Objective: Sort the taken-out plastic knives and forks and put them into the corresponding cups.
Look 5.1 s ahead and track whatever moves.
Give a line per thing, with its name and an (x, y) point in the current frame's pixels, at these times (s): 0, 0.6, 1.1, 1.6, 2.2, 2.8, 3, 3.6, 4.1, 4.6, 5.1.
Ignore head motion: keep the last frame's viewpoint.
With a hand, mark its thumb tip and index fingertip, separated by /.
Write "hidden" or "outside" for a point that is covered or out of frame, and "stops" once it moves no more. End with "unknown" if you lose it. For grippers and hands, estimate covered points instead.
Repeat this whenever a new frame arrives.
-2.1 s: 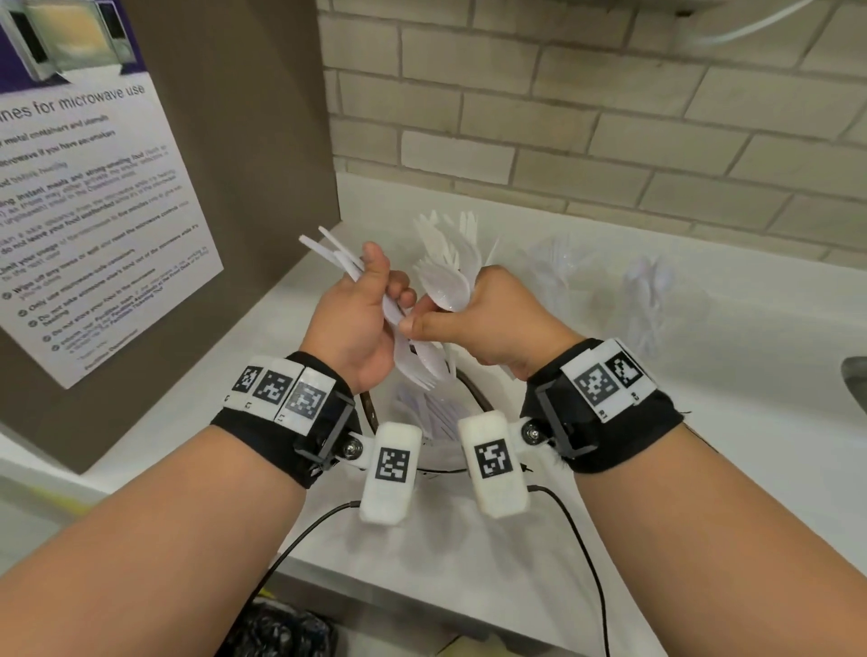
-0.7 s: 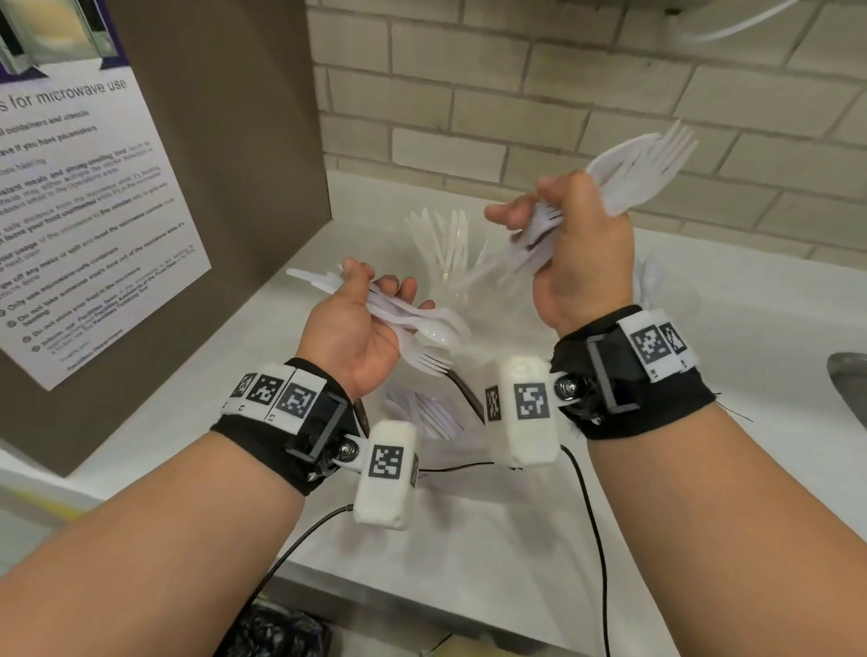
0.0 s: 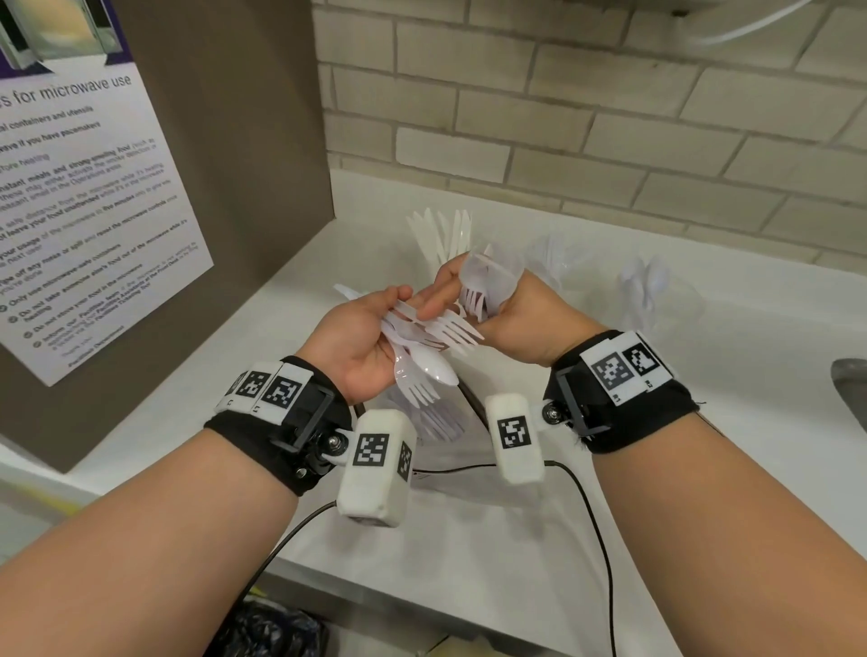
bunch of white plastic forks: (485, 287) (499, 271) (499, 282) (535, 290) (527, 287) (514, 293) (515, 294) (644, 174) (599, 230) (573, 257) (549, 282)
small bunch of plastic spoon and forks: (406, 339) (402, 344) (424, 336) (407, 345) (403, 323) (414, 296) (425, 309) (437, 332) (439, 331) (505, 294) (701, 236)
left hand: (401, 290)/(416, 292) (399, 290)/(451, 306) (409, 279)/(471, 303) (382, 292)/(400, 302) (393, 312)/(389, 288) (434, 287)/(407, 292) (452, 309)/(426, 318) (435, 342)/(473, 330) (420, 342)/(468, 330) (469, 330)/(503, 340) (423, 395)/(449, 396)
right hand: (436, 328)/(421, 311) (446, 317)/(451, 279) (447, 331)/(438, 298) (486, 309)/(482, 307) (481, 287)/(480, 292) (462, 267)/(462, 300) (468, 273)/(462, 296) (607, 176)/(617, 152) (545, 228)/(577, 216) (533, 238)/(524, 240) (748, 198)/(723, 192)

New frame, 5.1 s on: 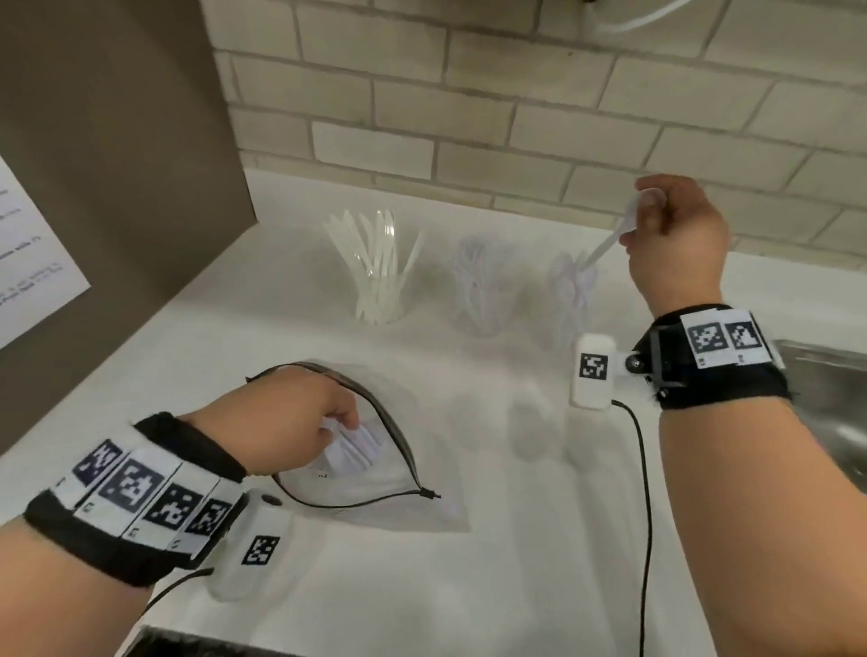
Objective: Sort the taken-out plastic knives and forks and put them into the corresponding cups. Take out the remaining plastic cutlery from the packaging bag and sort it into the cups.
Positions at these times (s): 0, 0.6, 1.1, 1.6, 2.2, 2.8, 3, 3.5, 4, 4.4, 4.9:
clear zip bag with black rim: (368, 454) (371, 455) (385, 462) (391, 451) (390, 452) (390, 465) (392, 461) (403, 448) (402, 448) (387, 444) (358, 471)
bunch of mixed cutlery, mostly spoons: (349, 447) (349, 447) (374, 447) (391, 456) (395, 453) (397, 463) (405, 465) (396, 453) (389, 416) (365, 341) (290, 301)
left hand: (335, 421)/(366, 419) (328, 450)/(376, 425) (376, 423)/(390, 410) (371, 461)/(395, 419) (371, 449)/(374, 435) (394, 461)/(404, 425) (399, 462)/(408, 434) (372, 443)/(372, 442) (373, 419)/(368, 417) (377, 365)/(385, 355) (333, 309)/(353, 310)
right hand: (657, 193)/(635, 187) (591, 248)/(603, 227) (397, 414)/(373, 430) (433, 483)/(418, 413) (436, 471)/(443, 452) (423, 464)/(430, 451) (433, 465)/(436, 453) (472, 444)/(472, 457) (459, 443)/(478, 428) (428, 436)/(420, 396) (318, 417)/(354, 313)

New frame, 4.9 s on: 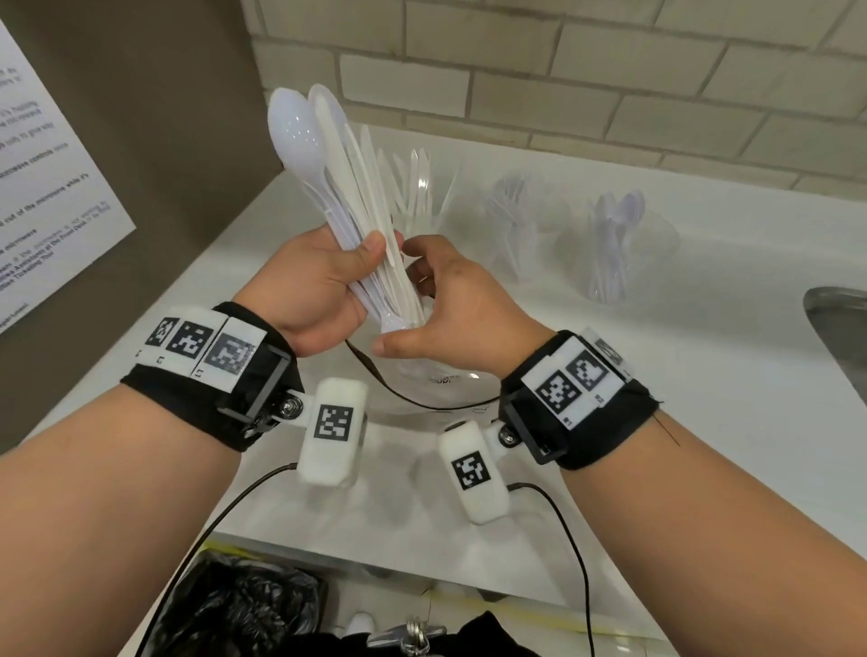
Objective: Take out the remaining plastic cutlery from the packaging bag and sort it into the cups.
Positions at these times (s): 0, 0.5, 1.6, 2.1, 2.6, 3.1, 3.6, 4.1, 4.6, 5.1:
bunch of mixed cutlery, mostly spoons: (352, 217) (312, 189) (412, 315) (399, 297) (381, 294) (380, 296) (369, 293) (348, 285) (353, 280) (346, 289)
bunch of white plastic knives: hidden hidden hidden (426, 252) (472, 247) (458, 256) (457, 250) (419, 243) (434, 239) (476, 68)
left hand: (382, 240)/(405, 237) (339, 184)/(350, 175) (454, 304)/(445, 313) (421, 269)/(442, 277) (408, 266)/(415, 272) (409, 268)/(414, 275) (403, 266)/(413, 268) (381, 253)/(402, 262) (378, 248)/(409, 258) (370, 259)/(378, 279)
right hand: (370, 346)/(399, 247) (403, 338)/(395, 286) (438, 213)/(410, 206) (414, 234)/(408, 260) (430, 200)/(437, 229) (441, 228)/(433, 238) (450, 209)/(440, 225) (383, 233)/(385, 233) (412, 218)/(405, 221) (467, 76)/(465, 53)

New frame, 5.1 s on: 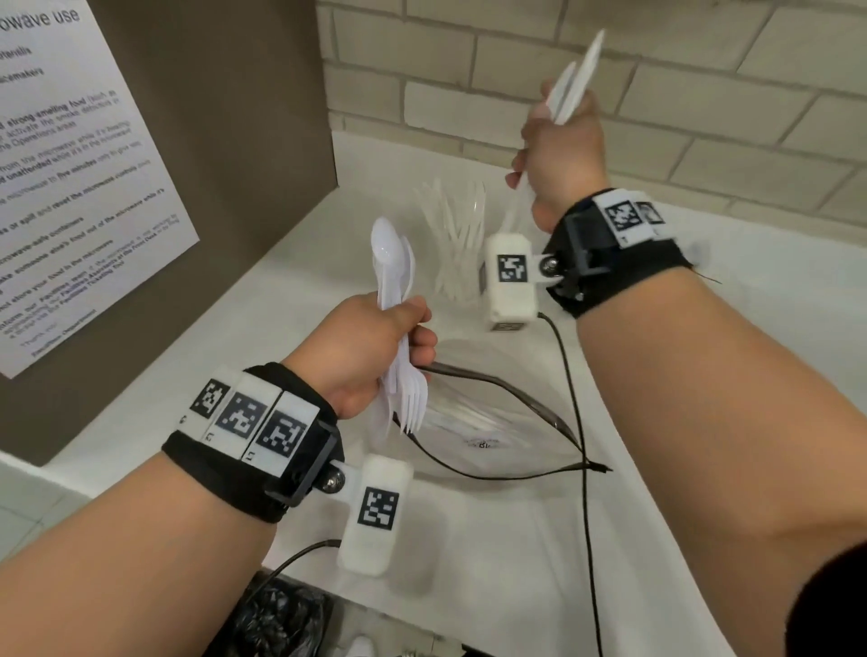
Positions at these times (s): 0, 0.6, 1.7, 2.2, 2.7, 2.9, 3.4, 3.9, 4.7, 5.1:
bunch of mixed cutlery, mostly spoons: (398, 325) (389, 319) (446, 317) (459, 307) (478, 314) (466, 314) (488, 301) (475, 320) (394, 286) (441, 299)
bunch of white plastic knives: (555, 115) (469, 207) (486, 254) stops
few white plastic forks: hidden hidden (564, 267) (580, 265) (574, 268) (579, 263) (575, 246) (547, 259) (538, 297) (560, 271)
left hand: (426, 297)/(432, 318) (417, 290)/(424, 308) (452, 268)/(470, 280) (481, 281)/(501, 294) (507, 296)/(531, 323) (481, 287)/(519, 303) (509, 313)/(505, 308) (518, 329)/(527, 298) (411, 256)/(407, 268) (465, 297)/(478, 298)
right hand: (542, 119)/(541, 95) (454, 178)/(472, 156) (509, 272)/(516, 264) (528, 248)/(521, 236) (534, 249)/(514, 247) (542, 243)/(519, 230) (542, 235)/(517, 224) (491, 269)/(505, 270) (506, 316)/(508, 335) (567, 252)/(550, 267)

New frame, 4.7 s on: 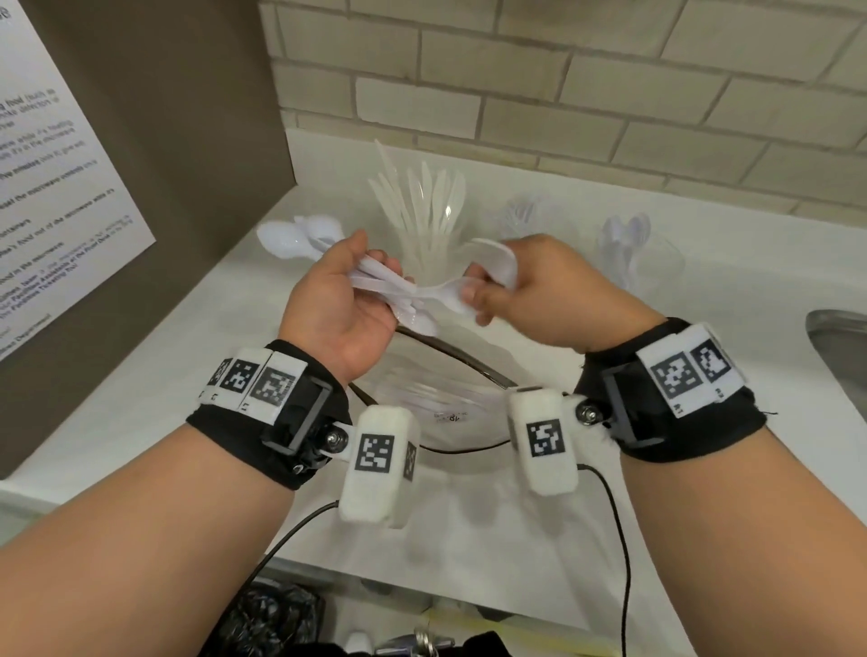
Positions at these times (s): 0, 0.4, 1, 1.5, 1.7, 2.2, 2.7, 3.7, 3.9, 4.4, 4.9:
bunch of mixed cutlery, mostly spoons: (355, 268) (401, 277) (370, 260) (332, 264) (387, 278) (428, 305) (426, 299) (405, 298) (407, 302) (476, 258) (524, 285)
few white plastic forks: (490, 268) (510, 243) (466, 285) (502, 275) (510, 254) (500, 231) (491, 258) (571, 180) (527, 243) stops
left hand: (370, 239)/(366, 249) (424, 274)/(436, 273) (383, 239)/(388, 226) (352, 240)/(361, 239) (402, 267)/(415, 270) (454, 311)/(463, 294) (455, 312)/(478, 298) (441, 305)/(468, 281) (447, 307)/(463, 282) (494, 296)/(496, 251) (537, 355)/(500, 331)
right hand: (462, 287)/(465, 305) (513, 225)/(500, 239) (435, 314)/(435, 304) (520, 278)/(505, 283) (539, 248)/(514, 255) (455, 223)/(464, 208) (449, 250)/(444, 228) (557, 176)/(552, 192) (549, 215)/(560, 194) (446, 247)/(480, 159) (526, 256)/(551, 212)

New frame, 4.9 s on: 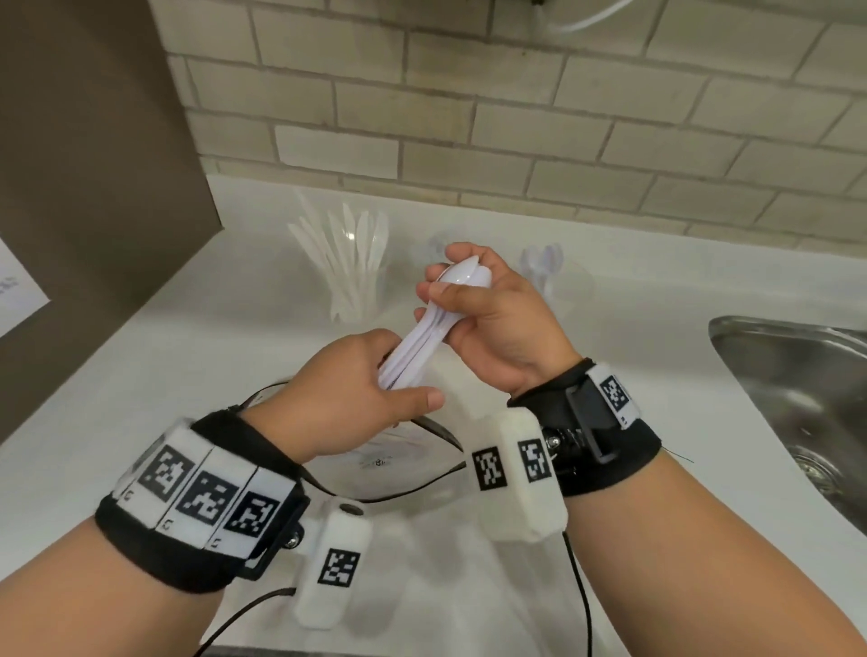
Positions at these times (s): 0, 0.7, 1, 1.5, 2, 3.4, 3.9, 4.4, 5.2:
clear zip bag with black rim: (379, 458) (379, 458) (379, 458) (378, 436) (393, 445) (409, 454) (392, 454) (388, 445) (281, 410)
bunch of mixed cutlery, mostly spoons: (433, 322) (577, 246) (541, 274) (542, 286) (543, 299) stops
bunch of plastic knives and spoons: (383, 447) (383, 447) (383, 447) (393, 451) (400, 444) (403, 455) (390, 447) (394, 436) (211, 259)
left hand: (447, 392)/(413, 370) (328, 446)/(382, 419) (384, 463)/(388, 389) (372, 460)/(401, 414) (396, 461)/(383, 427) (384, 468)/(372, 460) (378, 470)/(352, 462) (365, 454)/(363, 453) (249, 230)/(262, 248)
right hand: (430, 296)/(447, 254) (566, 241)/(576, 217) (543, 259)/(557, 250) (541, 256)/(539, 229) (437, 431)/(416, 416) (435, 476)/(413, 408) (435, 449)/(407, 426) (423, 436)/(413, 416) (324, 405)/(341, 401)

